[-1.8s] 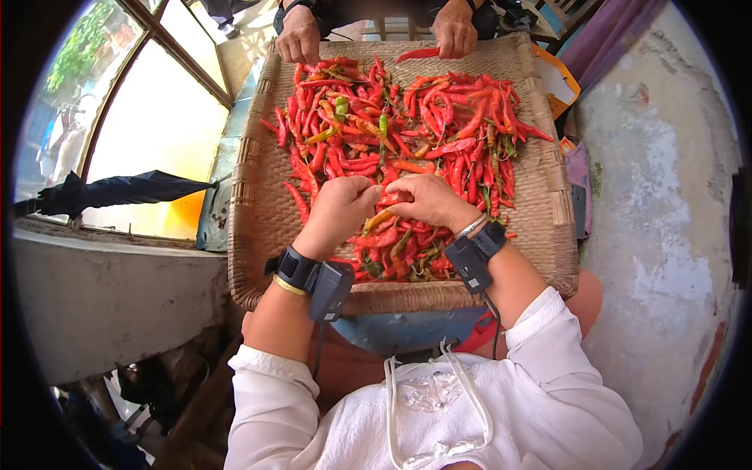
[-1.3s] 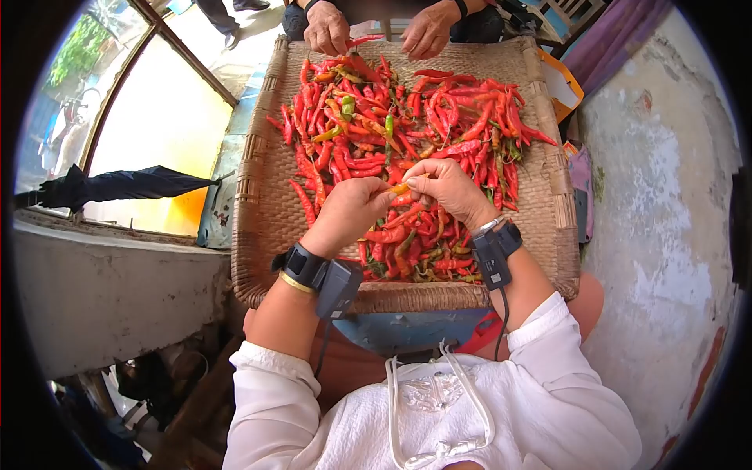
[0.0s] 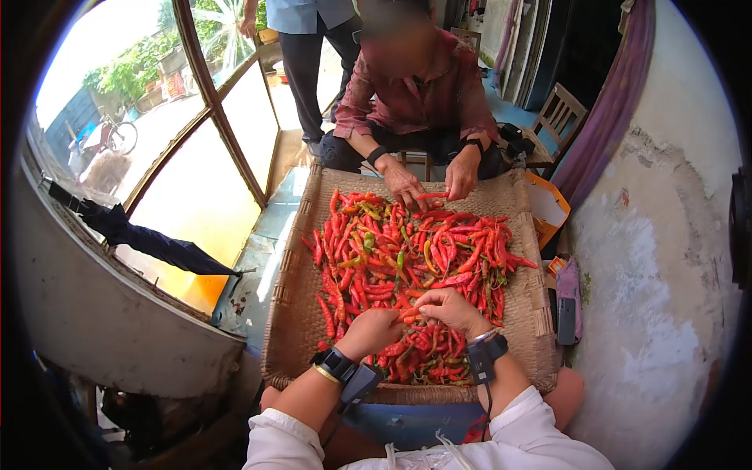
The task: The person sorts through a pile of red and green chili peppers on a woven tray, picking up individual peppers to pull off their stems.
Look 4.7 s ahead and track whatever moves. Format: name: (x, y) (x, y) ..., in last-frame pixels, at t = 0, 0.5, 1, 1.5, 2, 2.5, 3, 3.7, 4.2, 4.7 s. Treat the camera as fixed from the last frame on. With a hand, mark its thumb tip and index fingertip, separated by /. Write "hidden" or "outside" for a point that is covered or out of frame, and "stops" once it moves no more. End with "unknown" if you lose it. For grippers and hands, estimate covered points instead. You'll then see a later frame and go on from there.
left hand: (402, 325)/(393, 324) (402, 325)/(397, 320) (402, 328)/(396, 323) (401, 324)/(399, 316) (398, 314)/(398, 308) (402, 317)/(401, 315) (404, 309)/(404, 310) (408, 315)/(409, 314) (405, 317)/(404, 314) (406, 321)/(403, 319)
right hand: (421, 308)/(416, 308) (413, 332)/(413, 319) (396, 353)/(399, 343) (402, 323)/(405, 315) (425, 289)/(420, 291) (459, 267)/(450, 266) (372, 348)/(370, 335) (477, 260)/(468, 252) (414, 335)/(417, 328) (424, 355)/(422, 345)

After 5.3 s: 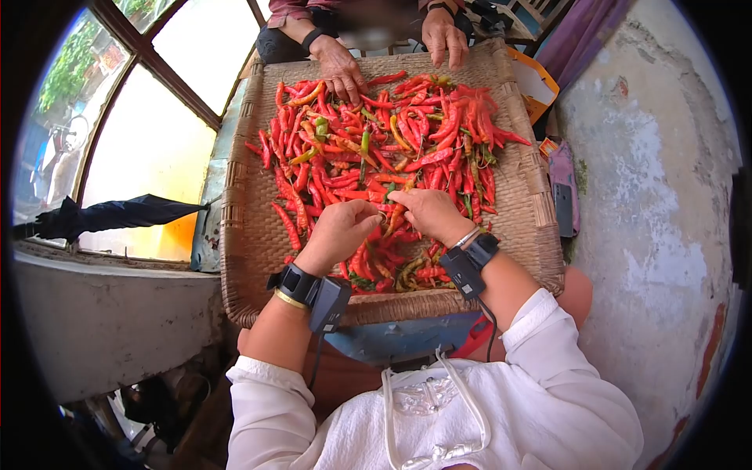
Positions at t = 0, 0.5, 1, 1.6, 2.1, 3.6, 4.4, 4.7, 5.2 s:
orange chili pepper: (395, 219) (385, 212) (438, 155) hidden hidden hidden hidden hidden hidden
long orange-red chili pepper: hidden hidden hidden hidden hidden (384, 213) (391, 202) (422, 149) hidden
short olive-green chili pepper: hidden hidden hidden hidden hidden hidden (436, 205) (467, 185) (396, 217)
left hand: (377, 219)/(373, 213) (386, 225)/(383, 216) (374, 217)/(368, 216) (374, 228)/(369, 222) (381, 228)/(375, 226) (370, 214)/(366, 215) (374, 221)/(367, 217) (368, 217)/(361, 215) (397, 236)/(388, 226)
right hand: (405, 211)/(400, 201) (392, 214)/(391, 204) (461, 141)/(448, 142) (393, 221)/(401, 216) (447, 140)/(438, 143) (402, 207)/(403, 193) (414, 179)/(409, 181) (468, 144)/(460, 142) (394, 185)/(387, 172)

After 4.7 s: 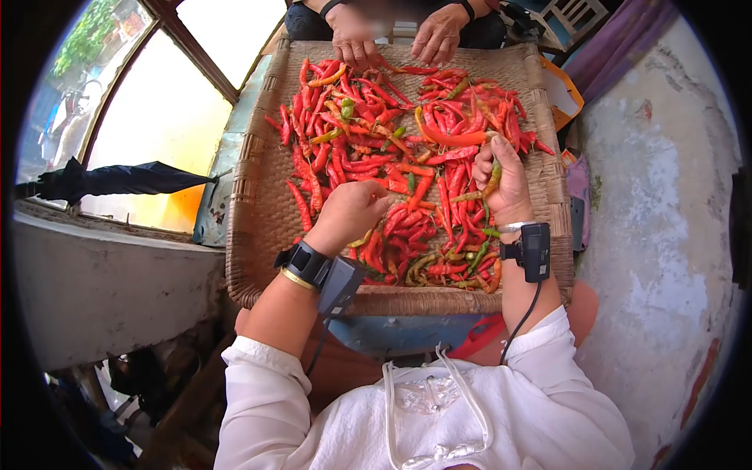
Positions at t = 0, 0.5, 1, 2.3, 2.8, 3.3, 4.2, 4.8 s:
short olive-green chili pepper: (492, 181) (418, 205) (412, 188) hidden hidden hidden hidden hidden
left hand: (387, 201)/(380, 198) (416, 224)/(407, 213) (409, 218)/(396, 227) (425, 221)/(421, 226) (470, 181)/(462, 165) (461, 219)/(472, 213) (463, 212)/(464, 202) (476, 186)/(472, 176)
right hand: (498, 140)/(490, 137) (420, 171)/(413, 157) (403, 193)/(402, 194) (455, 254)/(443, 234) (533, 199)/(518, 200) (526, 188)/(512, 189) (495, 219)/(485, 206) (527, 181)/(517, 178)

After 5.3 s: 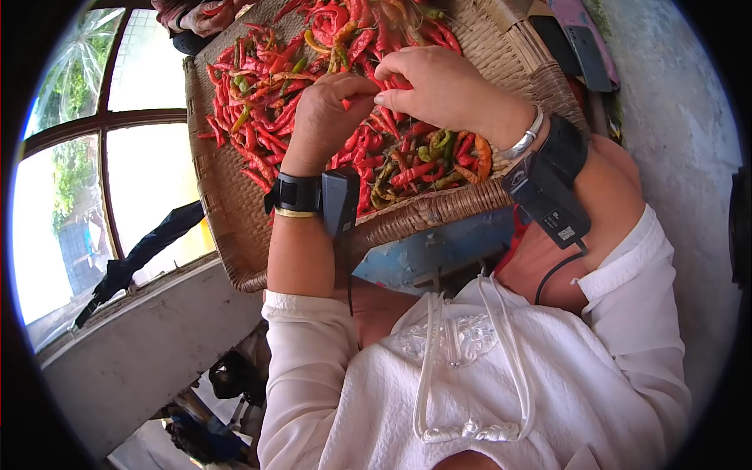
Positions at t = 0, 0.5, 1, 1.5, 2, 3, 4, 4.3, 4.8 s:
long red chili pepper: (376, 87) (316, 71) hidden hidden hidden hidden hidden hidden hidden
left hand: (373, 101)/(376, 91) (311, 76)/(316, 79) (377, 126)/(388, 113) (370, 99)/(366, 88) (389, 96)/(385, 71) (407, 123)/(405, 110) (290, 49)/(282, 41) (280, 95)/(255, 70) (273, 112)/(280, 97)
right hand: (383, 95)/(387, 76) (391, 36)/(382, 37) (385, 39)/(377, 50) (378, 80)/(384, 67) (383, 65)/(399, 73) (400, 36)/(395, 45) (393, 47)/(385, 51) (384, 59)/(377, 61) (385, 61)/(378, 64)

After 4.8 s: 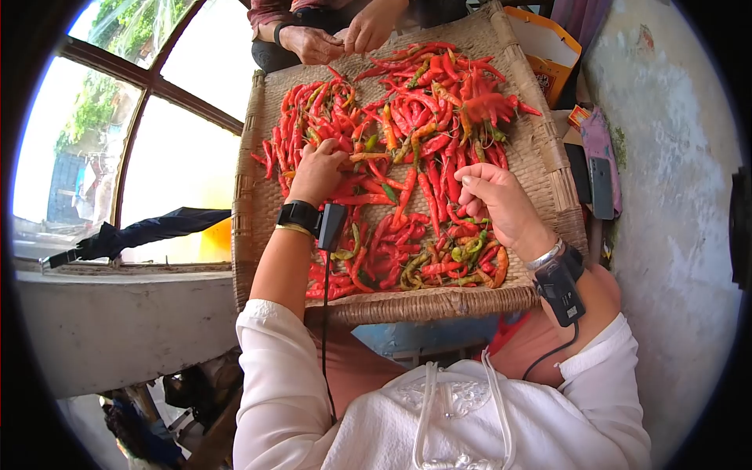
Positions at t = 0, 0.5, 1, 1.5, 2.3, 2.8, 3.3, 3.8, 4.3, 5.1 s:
slender orange chili pepper: hidden (379, 226) (374, 215) (335, 226) hidden hidden hidden hidden hidden hidden
long yellow-green chili pepper: hidden hidden hidden hidden (350, 199) (359, 190) (360, 187) hidden hidden hidden
thin green chili pepper: hidden hidden hidden hidden (353, 163) (353, 163) (353, 163) (359, 163) (366, 138) hidden
left hand: (335, 170)/(347, 159) (356, 215)/(361, 204) (342, 221)/(344, 206) (329, 225)/(330, 217) (338, 219)/(335, 212) (344, 212)/(343, 206) (352, 224)/(349, 215) (352, 237)/(349, 226) (346, 240)/(348, 234) (301, 183)/(307, 177)
right hand: (466, 178)/(458, 177) (467, 179)/(458, 180) (430, 208)/(431, 211) (337, 239)/(350, 246) (350, 207)/(356, 202) (365, 175)/(368, 174) (367, 166)/(369, 164) (375, 192)/(375, 171) (398, 119)/(392, 110) (347, 217)/(347, 219)

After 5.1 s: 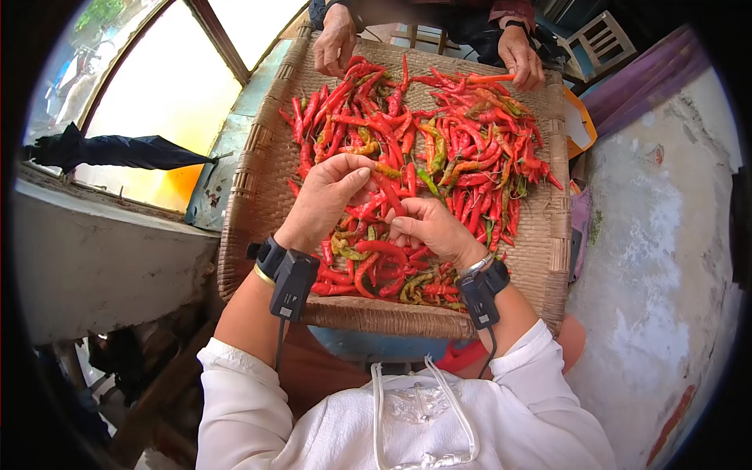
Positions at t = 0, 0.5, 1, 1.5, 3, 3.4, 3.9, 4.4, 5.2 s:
orange-red chili pepper: hidden hidden hidden hidden (385, 221) (397, 212) (418, 220) hidden hidden
left hand: (366, 169)/(372, 166) (378, 218)/(374, 192) (385, 212)/(381, 202) (382, 213)/(377, 207) (372, 235)/(378, 213) (386, 228)/(390, 206) (409, 229)/(410, 217) (377, 213)/(372, 202) (382, 187)/(378, 165)
right hand: (394, 222)/(388, 222) (405, 198)/(409, 179) (391, 210)/(388, 194) (498, 152)/(486, 142) (399, 223)/(397, 213) (408, 221)/(419, 215) (431, 198)/(428, 206) (433, 183)/(435, 168) (405, 202)/(395, 210)

